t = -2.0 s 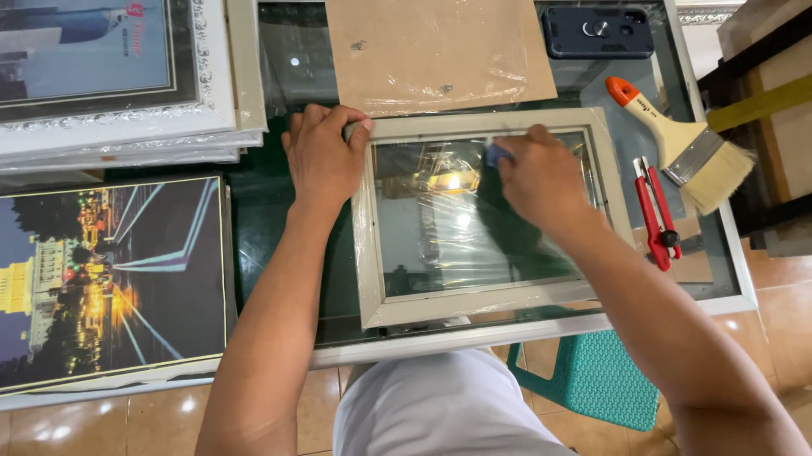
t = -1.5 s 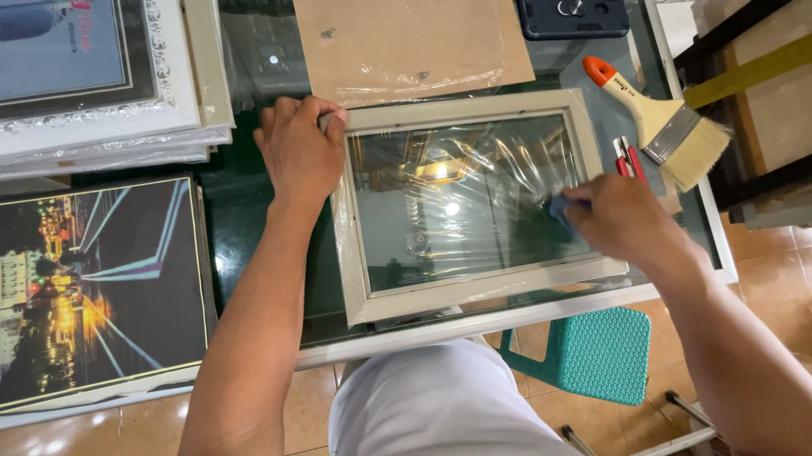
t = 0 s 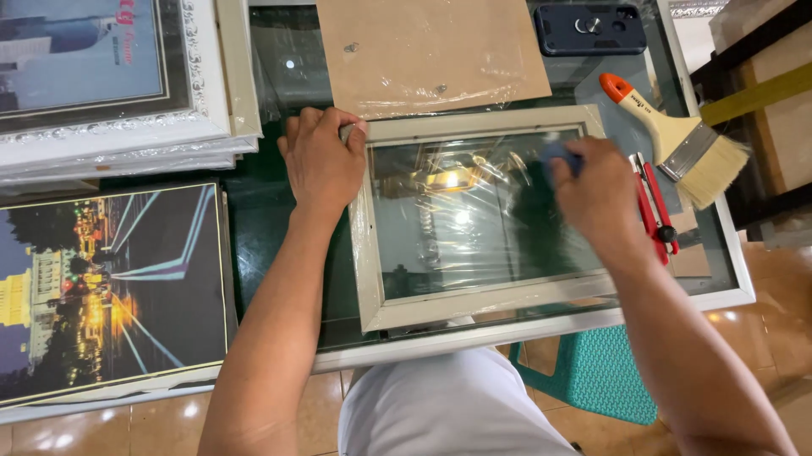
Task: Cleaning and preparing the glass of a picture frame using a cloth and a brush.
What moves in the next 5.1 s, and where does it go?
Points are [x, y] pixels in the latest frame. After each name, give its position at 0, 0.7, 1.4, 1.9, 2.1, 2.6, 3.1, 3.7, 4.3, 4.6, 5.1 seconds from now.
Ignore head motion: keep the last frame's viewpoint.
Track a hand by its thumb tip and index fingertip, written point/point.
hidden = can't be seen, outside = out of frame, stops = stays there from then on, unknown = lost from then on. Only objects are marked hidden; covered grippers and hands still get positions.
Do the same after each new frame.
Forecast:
small blue cloth: [560, 158] [561, 147] [404, 294] [417, 160] [550, 144] [599, 252] [388, 261] [378, 221] [381, 179] [393, 260] [392, 166]
right hand: [557, 164]/[568, 151] [562, 156]/[576, 147] [411, 291]/[398, 287] [426, 168]/[422, 155] [550, 148]/[551, 135] [599, 257]/[593, 234] [398, 270]/[394, 257] [391, 231]/[394, 228] [394, 186]/[391, 178] [403, 266]/[394, 261] [402, 174]/[397, 164]

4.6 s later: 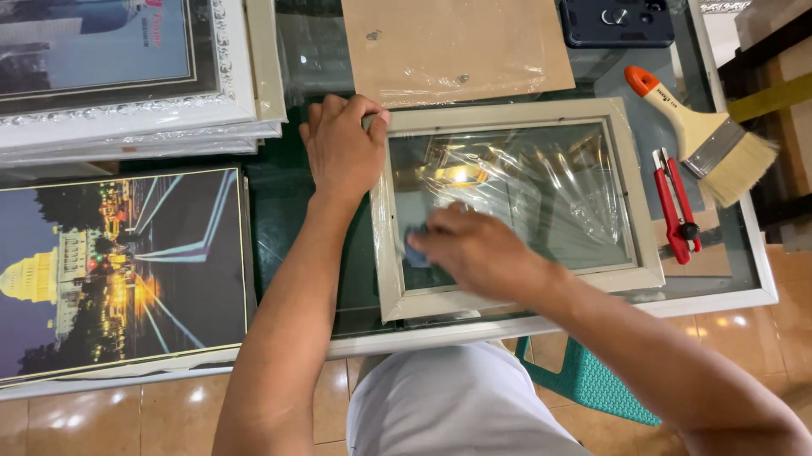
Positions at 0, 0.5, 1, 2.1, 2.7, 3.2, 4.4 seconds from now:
small blue cloth: [416, 247] [415, 155] [595, 159] [587, 196] [601, 165] [458, 165] [467, 228]
cream picture frame with glass: [511, 205] [517, 207] [511, 205] [510, 204] [504, 209] [512, 211] [529, 212]
left hand: [386, 119]/[375, 118] [388, 119]/[379, 119] [386, 117]/[382, 118] [387, 117]/[380, 120] [385, 121]/[376, 120] [387, 119]/[380, 121] [377, 100]/[366, 87]
right hand: [426, 254]/[416, 249] [425, 164]/[420, 153] [603, 160]/[598, 147] [592, 202]/[594, 187] [600, 175]/[610, 163] [465, 171]/[463, 161] [472, 234]/[470, 188]

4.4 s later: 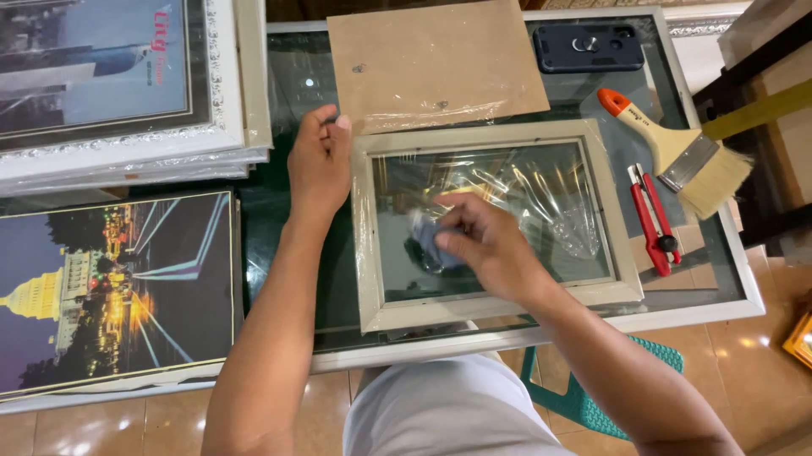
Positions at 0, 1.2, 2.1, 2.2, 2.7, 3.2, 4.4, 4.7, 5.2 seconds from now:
small blue cloth: [434, 239] [420, 159] [575, 164] [575, 187] [596, 250] [438, 270] [577, 160] [505, 160] [384, 232]
cream picture frame with glass: [491, 222] [463, 219] [458, 226] [456, 226] [467, 221] [464, 210] [479, 227] stops
left hand: [343, 123]/[335, 111] [422, 171]/[408, 170] [565, 165]/[566, 164] [567, 186]/[565, 182] [581, 237]/[597, 254] [408, 270]/[449, 270] [354, 153]/[352, 136] [352, 150]/[352, 138] [348, 151]/[350, 142]
right hand: [438, 245]/[435, 201] [574, 122]/[574, 112] [569, 136]/[565, 116] [567, 136]/[564, 116] [572, 134]/[567, 113] [578, 135]/[574, 114] [577, 167]/[585, 153] [511, 171]/[517, 162] [393, 240]/[386, 237]

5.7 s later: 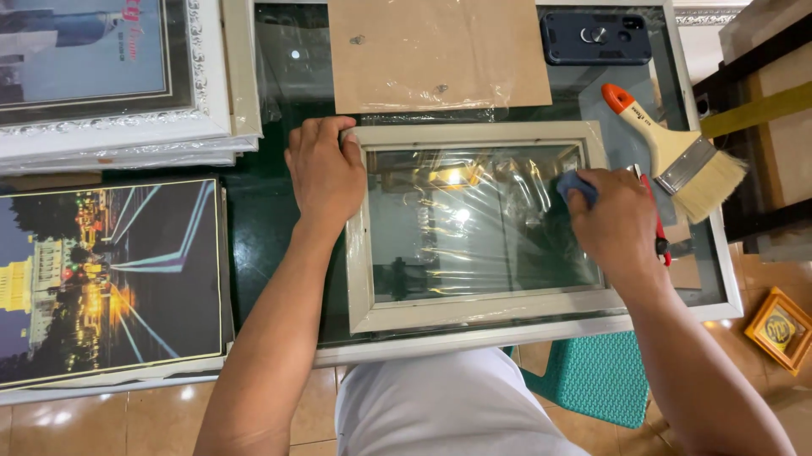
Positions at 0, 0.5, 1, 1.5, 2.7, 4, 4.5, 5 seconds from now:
small blue cloth: [575, 187] [481, 188] [378, 169] [516, 271] [445, 195] [427, 268] [576, 203] [545, 183]
left hand: [349, 141]/[350, 131] [349, 137]/[353, 126] [351, 140]/[352, 129] [364, 145]/[354, 123] [419, 343]/[357, 244] stops
right hand: [575, 195]/[580, 177] [480, 192]/[476, 176] [388, 175]/[380, 165] [529, 277]/[503, 263] [457, 198]/[446, 191] [445, 289]/[432, 284] [584, 210]/[585, 195] [551, 190]/[549, 171]

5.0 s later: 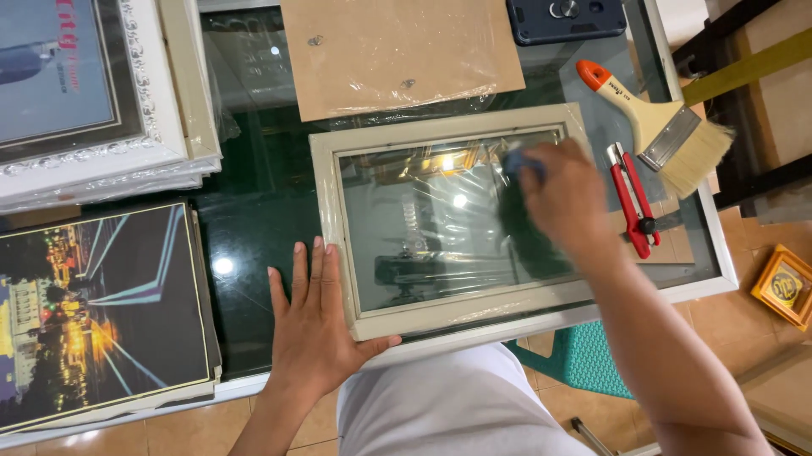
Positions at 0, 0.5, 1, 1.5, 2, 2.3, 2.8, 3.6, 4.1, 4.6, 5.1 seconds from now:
small blue cloth: [520, 165] [345, 178] [376, 282] [376, 167] [545, 150] [569, 260] [367, 271] [421, 218] [352, 187] [523, 145] [550, 214]
left hand: [402, 340]/[331, 248] [401, 341]/[330, 250] [388, 344]/[328, 246] [321, 165]/[314, 130] [330, 164]/[313, 133] stops
right hand: [527, 172]/[523, 152] [357, 177]/[345, 166] [393, 288]/[366, 278] [385, 178]/[389, 169] [546, 156]/[547, 145] [576, 266]/[558, 247] [377, 275]/[363, 281] [435, 217]/[415, 215] [362, 185]/[350, 186] [535, 147]/[520, 141] [558, 225]/[543, 205]

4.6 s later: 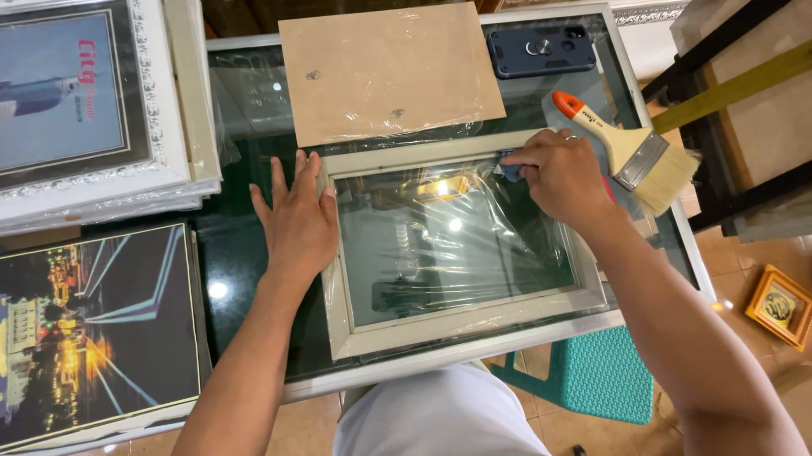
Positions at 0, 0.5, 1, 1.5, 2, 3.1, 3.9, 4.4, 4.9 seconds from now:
small blue cloth: [511, 168] [540, 233] [386, 258] [492, 176] [354, 237] [536, 190] [549, 262] [408, 279] [370, 287]
right hand: [523, 170]/[508, 164] [547, 243]/[533, 224] [393, 267]/[387, 258] [499, 187]/[501, 178] [358, 242]/[352, 245] [538, 198]/[536, 186] [552, 270]/[546, 256] [416, 289]/[406, 282] [378, 292]/[368, 295]

